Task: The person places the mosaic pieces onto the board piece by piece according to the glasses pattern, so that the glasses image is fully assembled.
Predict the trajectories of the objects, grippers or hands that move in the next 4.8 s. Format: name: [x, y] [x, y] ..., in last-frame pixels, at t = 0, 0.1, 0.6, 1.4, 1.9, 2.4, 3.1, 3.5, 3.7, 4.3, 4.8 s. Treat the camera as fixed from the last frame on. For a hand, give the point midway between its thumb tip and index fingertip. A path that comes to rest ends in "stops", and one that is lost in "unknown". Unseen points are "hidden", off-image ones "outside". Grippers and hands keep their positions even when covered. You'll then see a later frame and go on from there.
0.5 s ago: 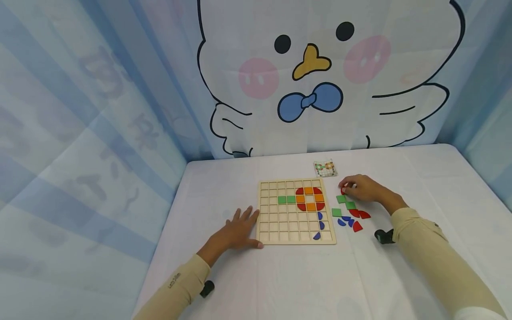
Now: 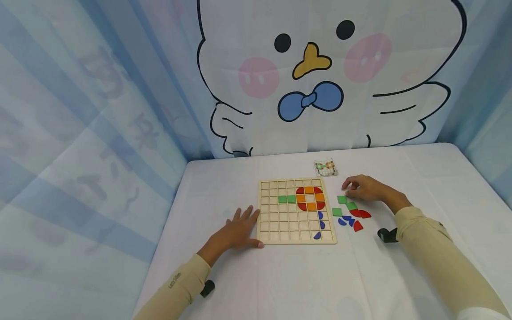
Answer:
red quarter-circle tile: [347, 192] [347, 192] [351, 195] [308, 186] [283, 188] [281, 192] stops
right hand: [344, 193] [344, 194] [346, 198] [306, 187] [281, 189] [282, 191] [283, 191] [299, 185] [319, 184] [340, 196] [341, 198]

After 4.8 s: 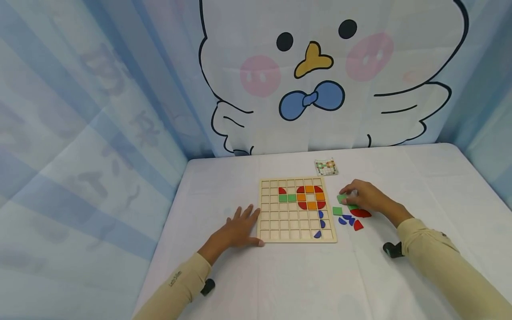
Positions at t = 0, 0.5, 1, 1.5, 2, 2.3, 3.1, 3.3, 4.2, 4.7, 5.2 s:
green square tile: [342, 198] [342, 198] [326, 189] [299, 187] [279, 188] [275, 190] stops
right hand: [341, 197] [340, 198] [324, 190] [299, 187] [280, 188] [275, 190] [275, 187] [281, 185] [354, 208] [361, 213] [363, 209]

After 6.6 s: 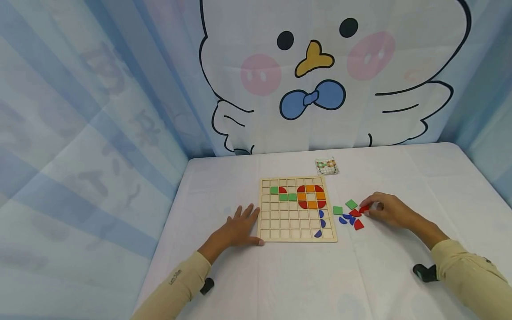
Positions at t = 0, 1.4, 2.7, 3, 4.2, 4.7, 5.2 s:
red quarter-circle tile: [364, 209] [318, 192] [266, 189] stops
right hand: [362, 209] [316, 194] [267, 190] [268, 190] [322, 186] [347, 201] [348, 203]

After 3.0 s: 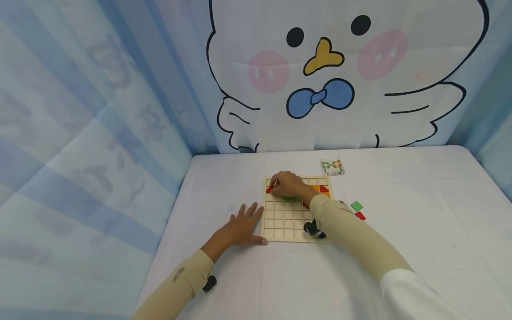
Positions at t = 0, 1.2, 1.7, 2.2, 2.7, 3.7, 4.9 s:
green square tile: [357, 206] [357, 206] [356, 206] [356, 205] [356, 203] [317, 192] [270, 197]
right hand: [272, 189] [328, 187] [353, 203] [354, 205] [351, 204] [315, 194] [271, 198]

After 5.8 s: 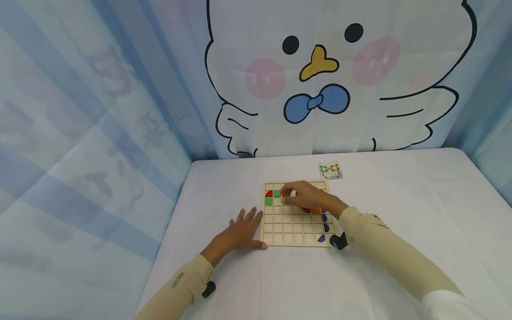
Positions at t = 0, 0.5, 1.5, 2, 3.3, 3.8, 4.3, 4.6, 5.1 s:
red quarter-circle tile: [358, 219] [358, 219] [360, 219] [361, 219] [334, 205] [298, 203] [276, 207] [271, 207] [270, 209]
right hand: [283, 197] [336, 204] [356, 218] [358, 219] [332, 207] [298, 204] [277, 208] stops

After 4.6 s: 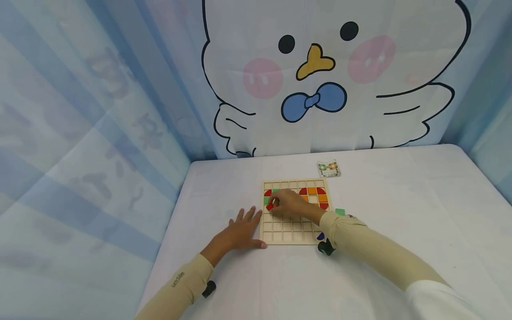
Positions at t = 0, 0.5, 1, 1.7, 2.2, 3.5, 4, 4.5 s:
right hand: [271, 209] [273, 208] [271, 209] [271, 209] [272, 209] [336, 208] [339, 212] [336, 204]

